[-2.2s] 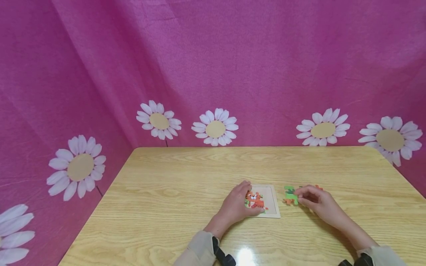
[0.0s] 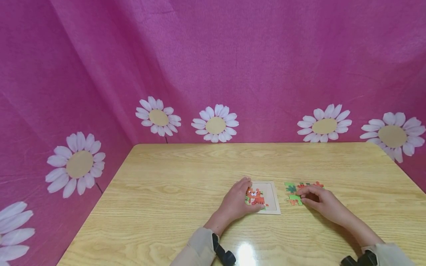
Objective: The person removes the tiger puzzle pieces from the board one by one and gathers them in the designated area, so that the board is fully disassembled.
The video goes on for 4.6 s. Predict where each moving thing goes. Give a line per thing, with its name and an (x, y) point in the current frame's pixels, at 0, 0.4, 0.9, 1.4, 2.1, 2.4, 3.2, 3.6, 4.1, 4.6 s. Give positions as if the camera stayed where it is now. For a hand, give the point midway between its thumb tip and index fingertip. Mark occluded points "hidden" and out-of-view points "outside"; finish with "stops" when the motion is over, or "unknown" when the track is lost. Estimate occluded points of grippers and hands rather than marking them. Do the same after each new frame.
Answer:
right hand: (297, 194) (297, 193) (288, 193) (276, 191) (263, 191) (260, 190) (259, 190) (260, 189) stops

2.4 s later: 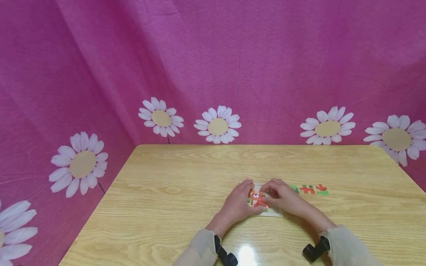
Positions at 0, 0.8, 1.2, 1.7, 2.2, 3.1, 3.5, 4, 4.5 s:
orange tiger face puzzle piece: (259, 198) (260, 197) (260, 197) (260, 196) (261, 197) (267, 196) (273, 196) (281, 197) (288, 198)
right hand: (262, 192) (261, 192) (262, 191) (262, 189) (262, 188) (268, 187) (274, 188) (282, 188) (288, 189)

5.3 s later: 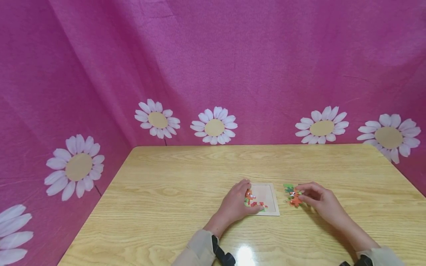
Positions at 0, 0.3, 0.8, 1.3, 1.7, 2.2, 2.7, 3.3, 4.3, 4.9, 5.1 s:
orange tiger face puzzle piece: (295, 197) (299, 198) (306, 199) (310, 199) stops
right hand: (296, 189) (299, 190) (306, 190) (310, 190) (310, 190) (310, 192) (309, 193) (304, 191) (271, 197) (259, 204) (258, 204)

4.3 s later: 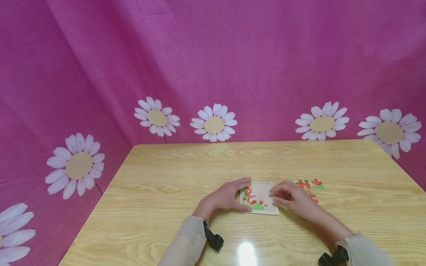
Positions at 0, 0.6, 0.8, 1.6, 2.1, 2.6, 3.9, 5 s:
green puzzle piece with tiger paws: (257, 205) (257, 205) (257, 205) (258, 205) (259, 205) (264, 203) (286, 199) (306, 197)
right hand: (271, 194) (259, 200) (258, 201) (260, 200) (261, 198) (264, 196) (285, 192) (305, 191)

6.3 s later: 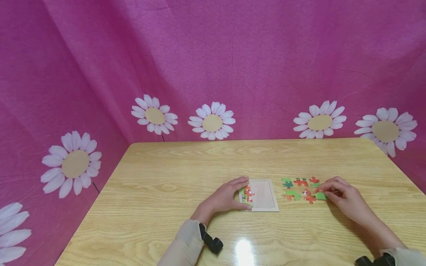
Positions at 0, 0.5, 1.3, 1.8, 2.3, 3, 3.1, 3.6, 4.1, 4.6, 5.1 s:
right hand: (320, 188) (323, 187) (323, 187) (320, 188) (319, 186) (293, 184) (289, 184) (264, 184) (251, 181) (247, 181) (246, 180)

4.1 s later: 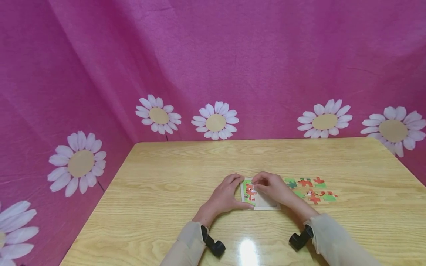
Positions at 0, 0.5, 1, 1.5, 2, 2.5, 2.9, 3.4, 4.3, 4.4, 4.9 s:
light green corner puzzle piece: (248, 183) (248, 183) (246, 183) (246, 183) (247, 182) (247, 183) (247, 182) (251, 185) (266, 191) (268, 192) (279, 196)
right hand: (254, 181) (250, 181) (249, 180) (249, 180) (249, 180) (250, 179) (250, 179) (254, 181) (267, 186) (269, 187) (280, 192)

